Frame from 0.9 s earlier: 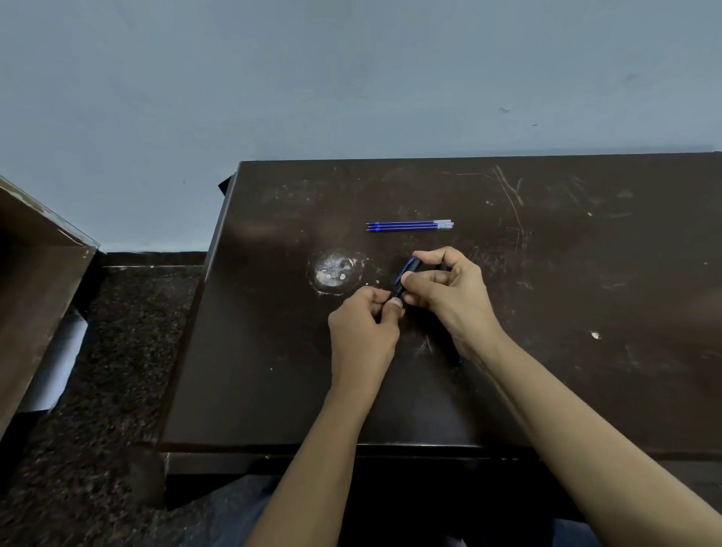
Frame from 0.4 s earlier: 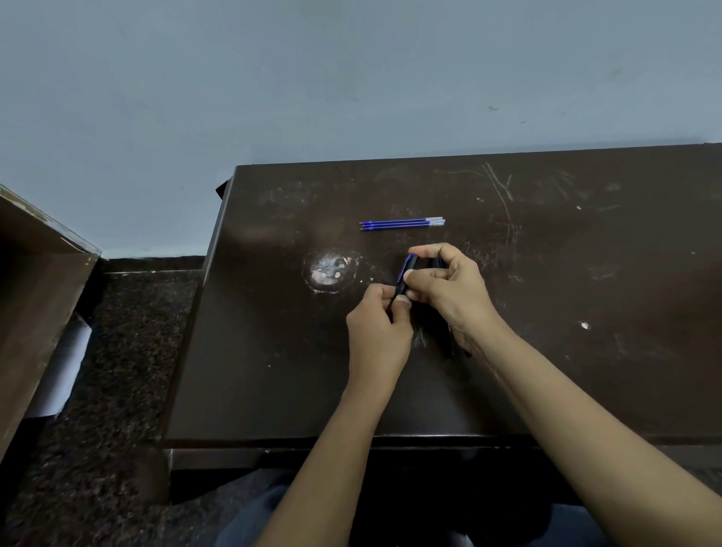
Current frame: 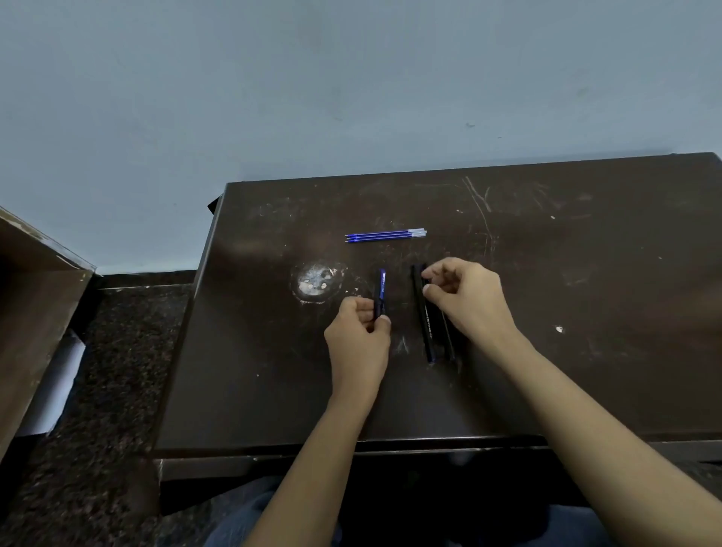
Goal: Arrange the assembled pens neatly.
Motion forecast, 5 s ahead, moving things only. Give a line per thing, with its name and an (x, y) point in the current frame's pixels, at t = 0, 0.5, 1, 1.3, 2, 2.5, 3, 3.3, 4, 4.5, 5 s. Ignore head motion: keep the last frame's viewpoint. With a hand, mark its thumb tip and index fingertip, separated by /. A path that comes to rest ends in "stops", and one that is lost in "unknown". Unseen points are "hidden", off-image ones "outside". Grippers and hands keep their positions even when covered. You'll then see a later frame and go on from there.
dark blue capped pen: (378, 312) (406, 293) (403, 291) (383, 290) (373, 302) stops
dark blue capped pen: (422, 314) (433, 307) (423, 300) (397, 295) (383, 306) stops
dark blue capped pen: (440, 312) (448, 301) (438, 299) (410, 297) (395, 303) stops
bunch of blue pen refills: (386, 236) (386, 236) (386, 236) (386, 236) (386, 236) (386, 236) (386, 236) (386, 236) (386, 236) (393, 228) (404, 233)
left hand: (385, 313)/(378, 301) (408, 291)/(393, 275) (403, 286)/(395, 277) (383, 289)/(375, 278) (365, 289)/(361, 281) (362, 289)/(362, 278) (365, 289)/(363, 279) (368, 291)/(366, 279) (363, 286)/(360, 276) stops
right hand: (428, 285)/(425, 275) (435, 293)/(441, 282) (424, 294)/(428, 285) (400, 293)/(403, 285) (391, 294)/(386, 285) (394, 294)/(390, 278) (396, 294)/(392, 277) (400, 293)/(394, 279) (411, 281)/(400, 269) (409, 226)/(397, 213) (419, 231)/(402, 228)

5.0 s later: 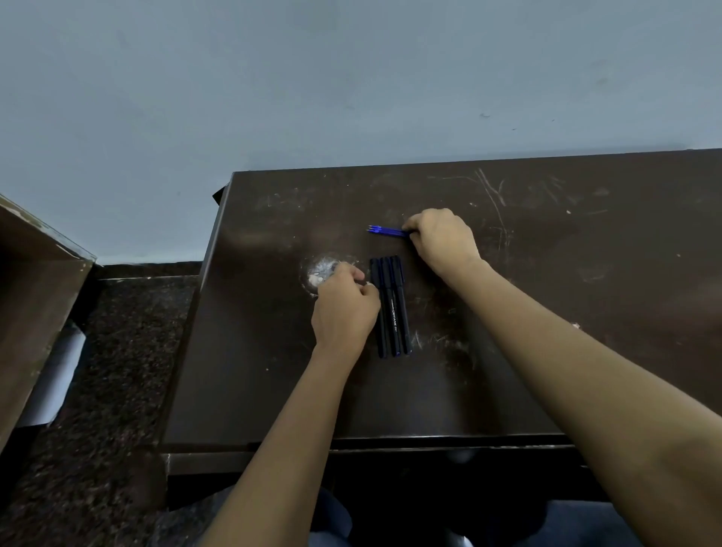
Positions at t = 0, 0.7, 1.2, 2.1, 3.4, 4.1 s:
bunch of blue pen refills: (407, 233) (507, 289) (502, 289) stops
left hand: (364, 283)/(359, 275) (378, 283)/(376, 274) (388, 284)/(388, 275) (506, 327)/(513, 284) (505, 333)/(509, 293) (499, 329)/(507, 289)
right hand: (422, 232)/(405, 228) (522, 292)/(511, 291) (512, 291)/(507, 292) (527, 344)/(513, 301) (513, 335)/(503, 298) (512, 335)/(506, 294)

